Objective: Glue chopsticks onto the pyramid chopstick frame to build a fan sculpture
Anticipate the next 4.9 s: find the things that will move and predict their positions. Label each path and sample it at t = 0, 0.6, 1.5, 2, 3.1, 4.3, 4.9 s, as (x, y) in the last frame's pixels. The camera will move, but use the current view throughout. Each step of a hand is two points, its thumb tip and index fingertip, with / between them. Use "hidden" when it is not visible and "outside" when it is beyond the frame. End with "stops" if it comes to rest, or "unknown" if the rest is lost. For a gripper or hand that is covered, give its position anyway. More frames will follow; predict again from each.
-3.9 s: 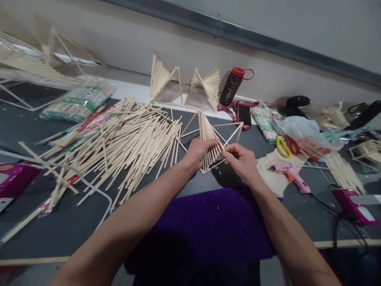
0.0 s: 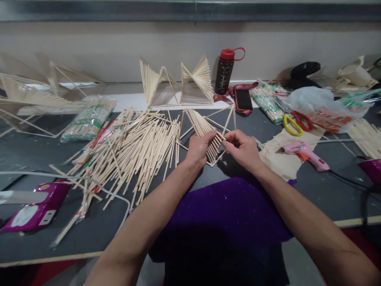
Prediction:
pyramid chopstick frame with partial fan: (207, 134) (207, 135) (215, 121) (206, 106) (212, 126) (214, 129) (213, 129)
single wooden chopstick: (211, 126) (212, 125) (213, 125) hidden (217, 119) (217, 122) (217, 124)
left hand: (219, 131)/(216, 132) (221, 134)/(216, 133) (217, 140)/(216, 134) (222, 134)/(221, 127) (225, 128)/(219, 124) (224, 133)/(220, 127) (223, 132)/(219, 127)
right hand: (224, 143)/(225, 143) (224, 143)/(226, 144) (218, 152)/(216, 152) (221, 144)/(216, 146) (232, 140)/(229, 141) (226, 143)/(227, 145) (230, 140)/(228, 143)

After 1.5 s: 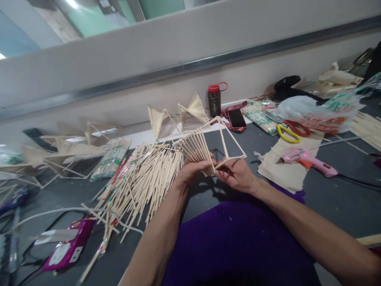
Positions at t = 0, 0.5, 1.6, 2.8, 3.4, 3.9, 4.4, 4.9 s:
pyramid chopstick frame with partial fan: (208, 146) (199, 136) (206, 151) stops
left hand: (212, 163)/(212, 157) (215, 157)/(214, 151) (216, 152)/(213, 148) stops
right hand: (216, 173)/(215, 173) (217, 165)/(215, 167) (225, 161)/(223, 161) (221, 164)/(223, 165) (224, 160)/(224, 163) (222, 163)/(222, 161) (224, 160)/(222, 160) (222, 162)/(223, 163)

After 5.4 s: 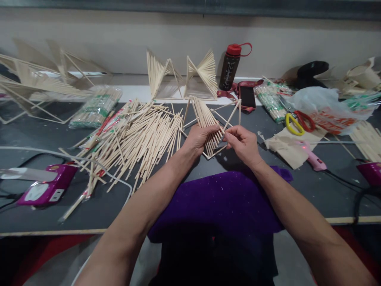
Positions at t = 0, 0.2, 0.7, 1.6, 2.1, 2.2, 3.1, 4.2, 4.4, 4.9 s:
pyramid chopstick frame with partial fan: (210, 127) (210, 128) (209, 128) (209, 127) (203, 119) (200, 118) (199, 111) (212, 107) (212, 107) (216, 113)
scissors with red and yellow handles: (298, 123) (298, 123) (298, 123) (298, 123) (298, 123) hidden hidden (254, 120) (253, 121) (254, 123)
single wooden chopstick: (214, 118) (214, 119) (213, 119) (213, 118) (207, 110) (203, 107) (192, 100) (203, 91) (203, 93) (208, 98)
left hand: (222, 127)/(218, 124) (221, 128)/(218, 125) (221, 127)/(217, 125) (222, 126)/(217, 124) (214, 118)/(211, 113) (212, 116)/(208, 111) (203, 106)/(203, 103) (224, 103)/(222, 99) (226, 106)/(226, 100) (224, 109)/(227, 103)
right hand: (225, 135)/(226, 138) (224, 135)/(225, 139) (227, 133)/(225, 139) (226, 133)/(226, 137) (265, 117)/(260, 123) (280, 113)/(274, 118) unknown

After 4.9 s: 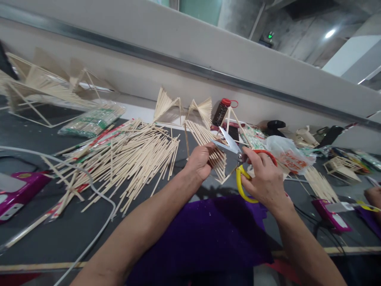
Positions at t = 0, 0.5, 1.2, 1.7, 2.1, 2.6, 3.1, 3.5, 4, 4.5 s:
pyramid chopstick frame with partial fan: (214, 146) (214, 148) (216, 148) (218, 151) (218, 152) (217, 152) (218, 152) (219, 155) (219, 157) (216, 153)
single wooden chopstick: (210, 135) (210, 136) (212, 137) (212, 139) (212, 141) (213, 142) stops
left hand: (221, 144)/(223, 141) (219, 146)/(221, 143) (222, 147)/(222, 142) (223, 150)/(223, 145) (222, 151)/(223, 147) (222, 149)/(223, 147) (224, 150)/(224, 146) (227, 155)/(227, 148) (224, 154)/(225, 151) (222, 152)/(222, 147)
right hand: (243, 171)/(244, 149) (245, 171)/(244, 150) (247, 170)/(246, 150) (250, 171)/(247, 151) (251, 170)/(245, 152) (248, 169)/(246, 152) (244, 174)/(246, 153) (246, 175)/(247, 155) (246, 173)/(244, 157) (243, 172)/(244, 154)

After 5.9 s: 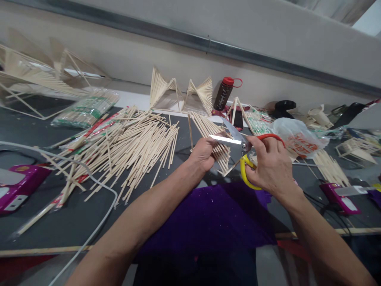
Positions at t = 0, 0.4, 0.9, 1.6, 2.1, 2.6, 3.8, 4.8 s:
pyramid chopstick frame with partial fan: (218, 137) (217, 138) (217, 137) (219, 141) (218, 143) (211, 146) (211, 142) (211, 142)
scissors with red and yellow handles: (245, 147) (245, 148) (244, 146) (246, 147) (243, 147) (247, 143) (265, 161) (247, 175)
single wooden chopstick: (215, 127) (214, 128) (214, 127) (215, 130) (214, 131) (215, 132) hidden (223, 164)
left hand: (228, 136)/(228, 129) (228, 136)/(228, 132) (225, 136)/(226, 131) (229, 137)/(227, 135) (224, 140)/(224, 135) (224, 141)/(223, 138) unknown
right hand: (248, 161)/(249, 139) (246, 161)/(248, 137) (246, 159)/(249, 135) (249, 161)/(249, 135) (246, 160)/(246, 139) (247, 154)/(251, 132) (260, 168)/(256, 146) (235, 194)/(236, 164)

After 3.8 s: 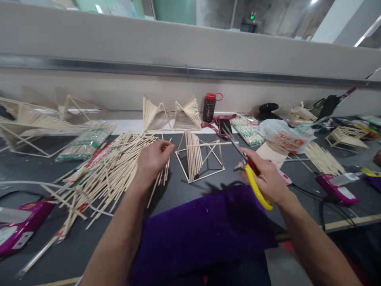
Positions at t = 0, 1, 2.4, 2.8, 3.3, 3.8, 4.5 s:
scissors with red and yellow handles: (246, 164) (229, 181) (232, 181) (273, 152) (271, 143) (266, 144) (277, 148)
single wooden chopstick: hidden (208, 174) (211, 175) (209, 169) (211, 171) (214, 174) (207, 191)
right hand: (245, 172)/(238, 152) (226, 200)/(223, 172) (237, 185)/(227, 176) (264, 154)/(270, 140) (267, 140)/(271, 134) (266, 146)/(268, 138) (227, 187)/(216, 199)

